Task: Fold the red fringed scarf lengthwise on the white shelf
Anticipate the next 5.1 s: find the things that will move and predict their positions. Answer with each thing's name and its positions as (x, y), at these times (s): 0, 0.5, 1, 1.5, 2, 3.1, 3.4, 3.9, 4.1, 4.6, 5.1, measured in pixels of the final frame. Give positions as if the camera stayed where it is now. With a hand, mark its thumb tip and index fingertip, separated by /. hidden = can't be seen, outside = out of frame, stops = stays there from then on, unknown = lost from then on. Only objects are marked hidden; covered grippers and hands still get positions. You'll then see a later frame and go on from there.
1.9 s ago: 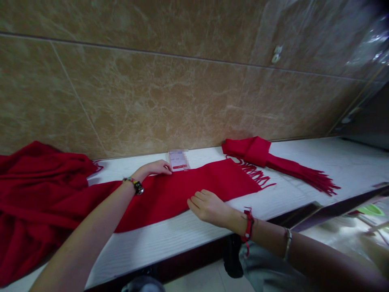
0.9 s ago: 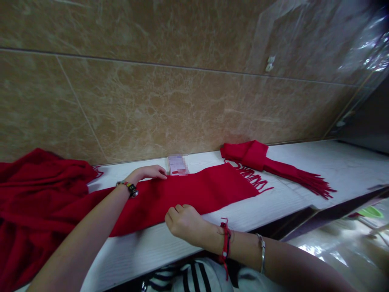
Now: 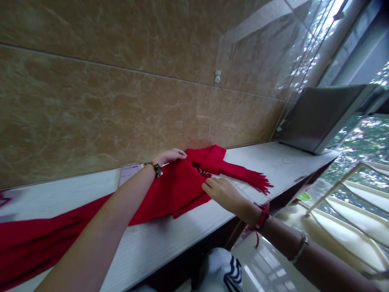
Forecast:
red fringed scarf: (179, 187) (173, 196) (143, 204) (130, 203) (126, 202) (130, 199) (129, 200) (130, 201) (128, 201) (126, 202) (125, 203)
left hand: (187, 160)/(187, 161) (185, 172)/(187, 168) (134, 233)/(143, 209) (115, 225)/(125, 206) (100, 227)/(128, 211) (114, 217)/(117, 217) (113, 217)/(114, 219) (113, 222)/(119, 217) (117, 221)/(117, 220) stops
right hand: (207, 189)/(206, 191) (209, 196)/(206, 197) (172, 196)/(168, 185) (159, 194)/(157, 183) (149, 219)/(141, 207) (169, 196)/(167, 199) (170, 195)/(167, 198) (146, 211)/(143, 211) (149, 205)/(146, 205) (134, 214)/(132, 215) (133, 218)/(128, 209)

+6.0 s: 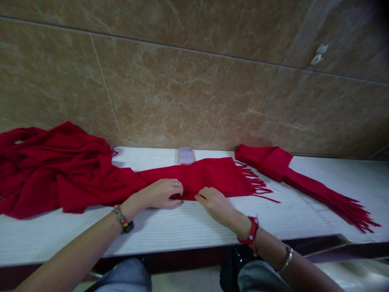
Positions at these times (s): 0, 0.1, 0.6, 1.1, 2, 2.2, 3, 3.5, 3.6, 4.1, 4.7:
right hand: (200, 200)/(198, 201) (200, 202)/(198, 202) (199, 202)/(197, 202) (199, 203)/(192, 200) (198, 203)/(192, 200) (198, 203)/(193, 200) (198, 203)/(193, 200) (199, 201)/(193, 198) (201, 199)/(195, 195) (213, 184)/(206, 180) (222, 174)/(214, 167)

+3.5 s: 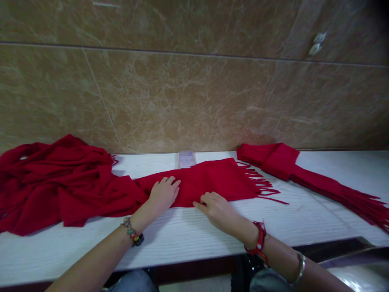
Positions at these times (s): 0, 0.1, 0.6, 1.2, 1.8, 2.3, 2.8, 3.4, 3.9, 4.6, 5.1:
red fringed scarf: (187, 187) (187, 186) (191, 184) (194, 185) (191, 179) (193, 176) (193, 176) (192, 177) (187, 183) stops
left hand: (180, 188)/(182, 183) (178, 188)/(180, 182) (190, 201)/(194, 188) unknown
right hand: (201, 207)/(196, 204) (203, 204)/(197, 201) (215, 188)/(208, 184) (223, 178)/(214, 170) (235, 196)/(224, 191) (235, 191)/(229, 191) (240, 194)/(234, 196) (238, 195)/(233, 199) (218, 182)/(208, 179) (218, 178)/(210, 169) (224, 170)/(218, 162)

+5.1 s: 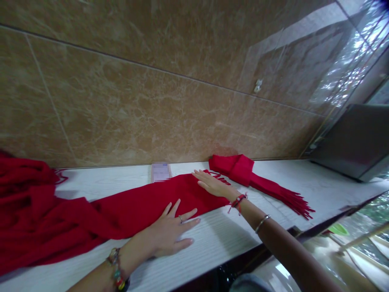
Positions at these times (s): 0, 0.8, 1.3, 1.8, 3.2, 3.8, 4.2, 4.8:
red fringed scarf: (159, 201) (156, 204) (154, 202) (160, 202) (159, 196) (161, 199) (161, 201) (152, 205)
right hand: (198, 182)/(193, 174) (185, 203)/(181, 188) unknown

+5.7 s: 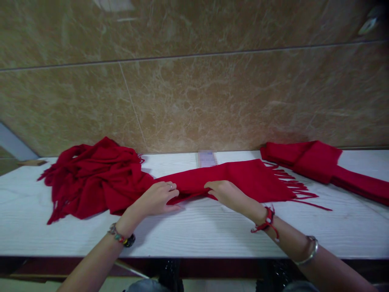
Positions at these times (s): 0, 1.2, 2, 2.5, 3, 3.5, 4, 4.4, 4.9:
left hand: (179, 204)/(174, 198) (184, 203)/(186, 196) (185, 199)/(187, 197) (185, 200)/(187, 201) (191, 208)/(195, 209) (190, 198)/(197, 200) unknown
right hand: (208, 191)/(204, 191) (206, 197)/(205, 198) (200, 197)/(198, 198) (201, 200)/(199, 201) (206, 212)/(203, 212) (205, 211)/(204, 212) stops

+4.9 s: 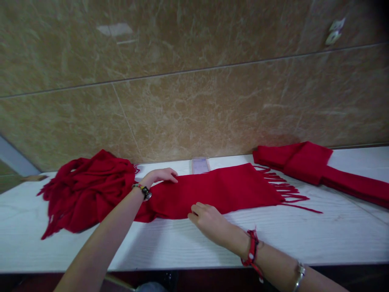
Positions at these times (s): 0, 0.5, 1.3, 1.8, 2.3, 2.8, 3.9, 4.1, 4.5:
red fringed scarf: (194, 192) (196, 191) (195, 191) (194, 189) (194, 191) (194, 191) (184, 196) (182, 196) (179, 197)
left hand: (177, 183)/(178, 181) (176, 181)/(176, 178) (184, 179)/(185, 177) (188, 177)/(187, 179) (191, 176)/(189, 177) (183, 177)/(181, 176) (122, 194)/(120, 180) (125, 192)/(137, 182) (110, 202)/(118, 201)
right hand: (193, 219)/(192, 221) (193, 221)/(192, 221) (193, 219)/(192, 220) (190, 219)/(189, 203) (189, 221)/(190, 202) (190, 221)/(190, 202) (190, 221)/(184, 209) stops

